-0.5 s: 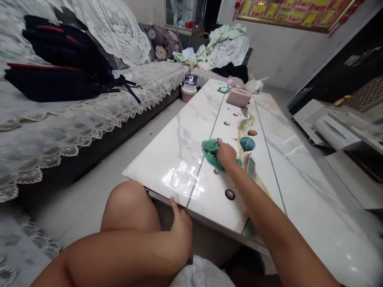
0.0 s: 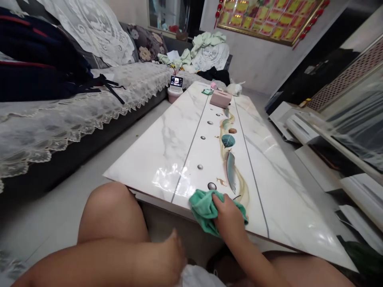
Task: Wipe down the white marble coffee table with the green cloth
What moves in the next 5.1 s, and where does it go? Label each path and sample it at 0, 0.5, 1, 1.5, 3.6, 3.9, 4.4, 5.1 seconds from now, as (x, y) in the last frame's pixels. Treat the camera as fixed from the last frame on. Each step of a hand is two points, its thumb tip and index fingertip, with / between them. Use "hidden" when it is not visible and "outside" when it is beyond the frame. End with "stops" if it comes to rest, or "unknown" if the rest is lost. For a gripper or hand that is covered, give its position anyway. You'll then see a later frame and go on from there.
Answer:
green cleaning cloth: (209, 210) (219, 155) (238, 161) (232, 222) hidden (246, 225) (255, 239) (246, 166)
right hand: (217, 206)/(210, 198) (224, 152)/(224, 148) (238, 155)/(241, 152) (237, 211)/(235, 202) unknown

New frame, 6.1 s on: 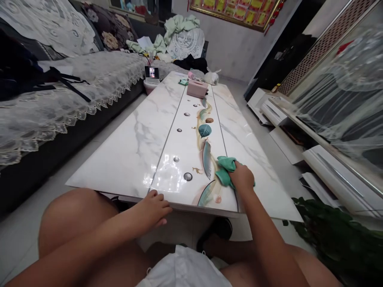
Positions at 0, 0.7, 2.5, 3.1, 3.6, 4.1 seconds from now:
green cleaning cloth: (226, 171) (246, 197) (274, 208) (257, 162) (257, 150) (270, 166)
left hand: (164, 221)/(168, 214) (163, 222)/(167, 215) (165, 220)/(165, 214) (163, 230)/(167, 216) (168, 228)/(168, 217) (167, 228)/(167, 216)
right hand: (231, 168)/(233, 165) (249, 193)/(253, 193) (270, 203)/(278, 203) (252, 164)/(260, 162) (252, 146)/(261, 144) (266, 164)/(266, 161)

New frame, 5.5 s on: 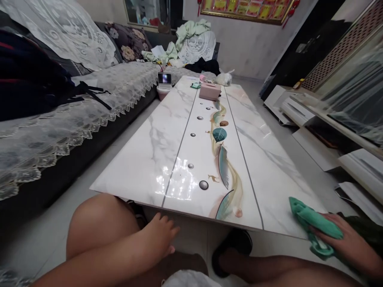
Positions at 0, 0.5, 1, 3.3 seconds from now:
green cleaning cloth: (315, 224) (272, 152) (265, 165) (216, 163)
left hand: (172, 252)/(178, 229) (170, 238)/(174, 229) (171, 258)/(174, 238) (176, 234)/(174, 227)
right hand: (312, 223)/(313, 218) (268, 148)/(275, 145) (262, 164)/(263, 158) (216, 162)/(213, 156)

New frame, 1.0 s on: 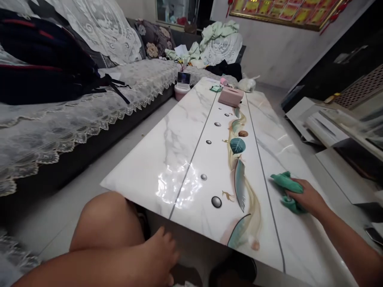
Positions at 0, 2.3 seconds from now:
green cleaning cloth: (288, 190) (232, 178)
left hand: (171, 281)/(176, 254) (178, 250)/(176, 239)
right hand: (285, 188)/(286, 182) (232, 177)/(229, 170)

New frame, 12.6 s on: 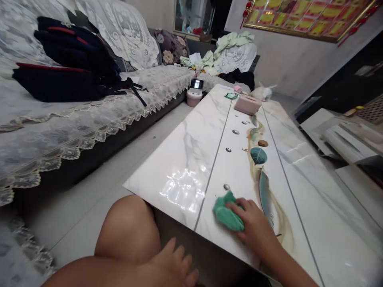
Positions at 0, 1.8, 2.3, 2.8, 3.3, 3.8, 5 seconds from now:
green cleaning cloth: (229, 212) (239, 221) (262, 202) (253, 146) (276, 179) (286, 253) (275, 163)
right hand: (234, 221)/(222, 205) (248, 233)/(235, 213) (258, 203)/(255, 192) (251, 142)/(258, 142) (272, 180)/(280, 173) (285, 259)/(287, 242) (271, 161)/(279, 157)

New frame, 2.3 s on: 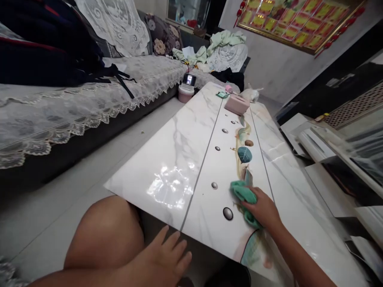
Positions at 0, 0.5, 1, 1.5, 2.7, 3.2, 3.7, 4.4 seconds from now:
green cleaning cloth: (246, 199) (240, 145) (259, 177) (264, 244) (259, 162) (270, 203) (277, 244) (280, 172)
left hand: (184, 284)/(192, 254) (190, 189)/(185, 169) (194, 178)/(187, 162) (194, 196)/(189, 176) (205, 223)/(207, 197) (204, 218)/(206, 196) (208, 249)/(211, 216) (178, 254)/(204, 227)
right hand: (242, 199)/(240, 189) (239, 142)/(245, 141) (256, 178)/(262, 171) (263, 250)/(265, 234) (256, 160)/(262, 156) (265, 201)/(273, 193) (276, 239)/(285, 234) (276, 168)/(285, 170)

